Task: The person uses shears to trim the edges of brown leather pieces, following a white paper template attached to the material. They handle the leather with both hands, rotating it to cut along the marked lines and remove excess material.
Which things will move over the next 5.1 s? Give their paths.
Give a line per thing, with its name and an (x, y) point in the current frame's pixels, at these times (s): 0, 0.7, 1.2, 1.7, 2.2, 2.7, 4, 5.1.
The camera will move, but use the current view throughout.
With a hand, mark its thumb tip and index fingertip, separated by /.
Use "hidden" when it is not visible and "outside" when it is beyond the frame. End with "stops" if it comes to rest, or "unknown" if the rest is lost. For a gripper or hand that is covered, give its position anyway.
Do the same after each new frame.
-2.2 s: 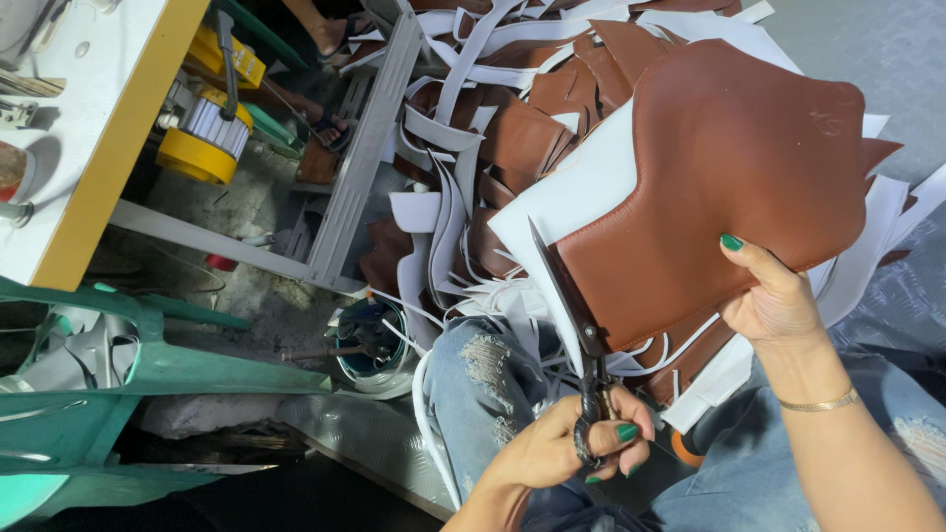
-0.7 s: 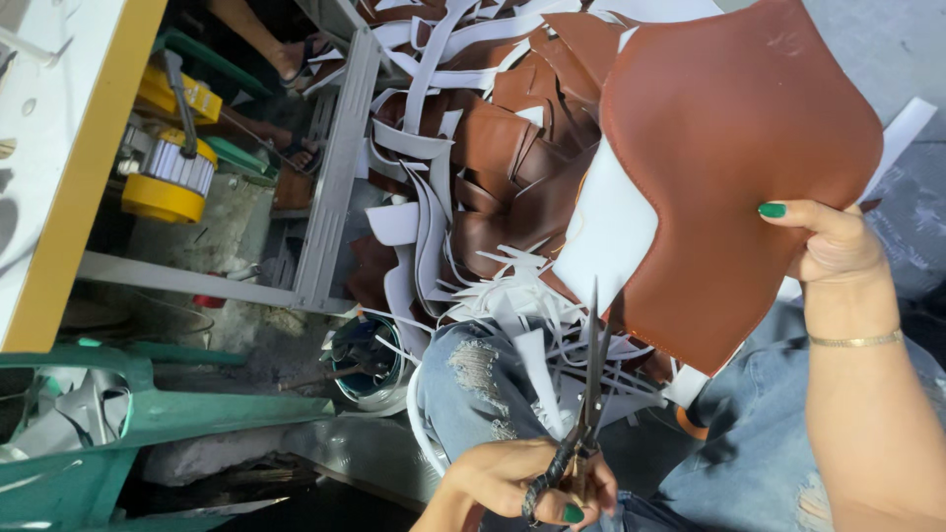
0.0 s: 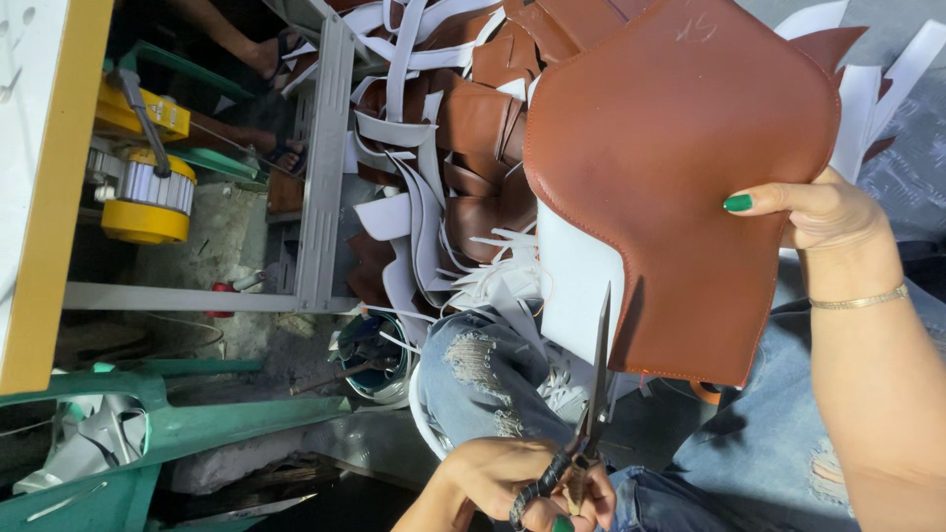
metal shears with black handles: (590, 426) (584, 423) (567, 355) (569, 357) (569, 357) (567, 348) (558, 301) (562, 273)
large curved brown leather panel: (683, 177) (683, 176) (693, 142) (692, 140) (692, 140) (682, 141) (659, 120) (643, 122)
left hand: (549, 518)/(593, 512) (570, 508)/(552, 514) (551, 430)/(533, 376) (555, 436)/(541, 402) (554, 427)/(551, 396) (559, 424)/(548, 397) (560, 372)/(540, 354) (594, 338)/(600, 318)
right hand: (750, 199)/(730, 162) (749, 199)/(736, 171) (733, 207)/(719, 160) (730, 205)/(715, 155) (730, 204)/(720, 148) (722, 208)/(707, 172) (687, 205)/(675, 143) (646, 216)/(638, 165)

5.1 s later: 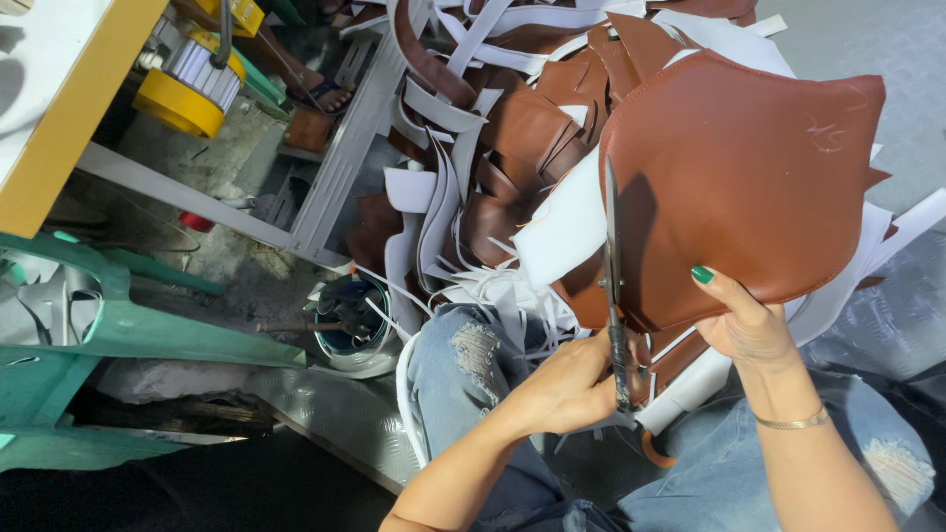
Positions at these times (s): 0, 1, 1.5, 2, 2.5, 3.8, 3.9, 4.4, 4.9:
metal shears with black handles: (615, 303) (602, 305) (605, 300) (610, 312) (601, 320) (571, 341) (574, 356) (607, 383) (616, 385)
large curved brown leather panel: (732, 192) (733, 189) (734, 188) (710, 203) (706, 208) (724, 205) (750, 191) (751, 213) (729, 231)
left hand: (632, 373)/(635, 356) (608, 376)/(618, 356) (628, 383)/(633, 366) (615, 414)/(646, 410) (624, 428)/(640, 427) (593, 450)/(611, 433) (582, 457)/(592, 439) (601, 494)/(627, 474) (596, 506)/(632, 505)
right hand: (703, 276)/(711, 229) (703, 282)/(710, 232) (701, 281)/(706, 231) (706, 284)/(710, 233) (717, 298)/(715, 275) (746, 281)/(750, 238) (758, 267)/(763, 225) (776, 254)/(778, 227) (758, 264)/(762, 235)

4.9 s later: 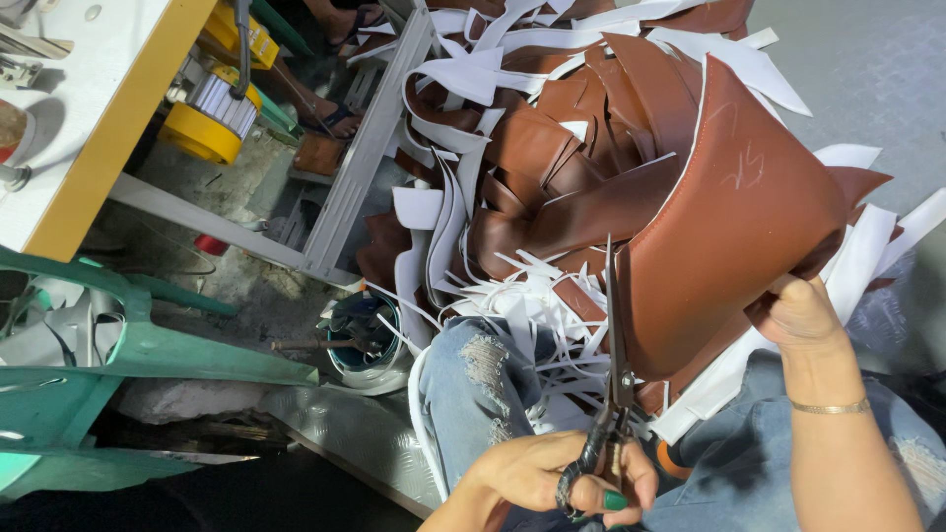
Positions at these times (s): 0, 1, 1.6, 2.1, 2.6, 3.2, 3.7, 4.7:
metal shears with black handles: (618, 387) (606, 386) (504, 215) (528, 200) (439, 159) (479, 128) (562, 151) (735, 1)
large curved brown leather panel: (724, 236) (714, 244) (674, 249) (749, 221) stops
left hand: (602, 506)/(638, 506) (616, 492)/(622, 512) (529, 242)/(546, 248) (550, 250)/(544, 252) (457, 192)/(453, 196) (460, 149)/(462, 146) (558, 190)/(550, 179) outside
right hand: (753, 267)/(756, 239) (751, 276)/(748, 249) (697, 263)/(694, 240) (659, 278)/(659, 236) (686, 301)/(675, 268) (664, 333)/(650, 304) (644, 316)/(634, 280) (618, 279)/(614, 275)

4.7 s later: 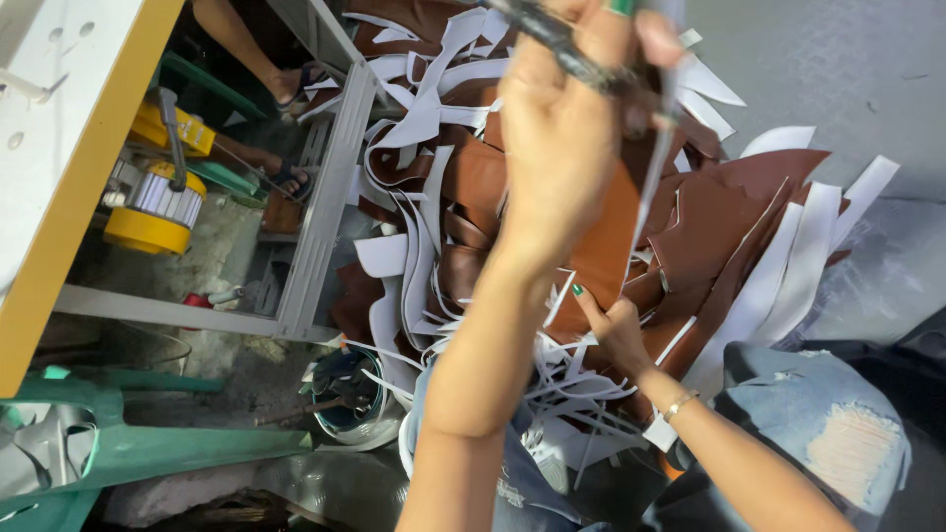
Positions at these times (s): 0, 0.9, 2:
metal shears with black handles: (569, 52) (633, 447) (638, 427)
brown leather strip with white edge: (606, 244) (707, 270) (678, 281)
left hand: (617, 15)/(643, 29) outside/(647, 521) (645, 528)/outside
right hand: (581, 297)/(578, 293) (732, 239)/(725, 218) (690, 249)/(681, 246)

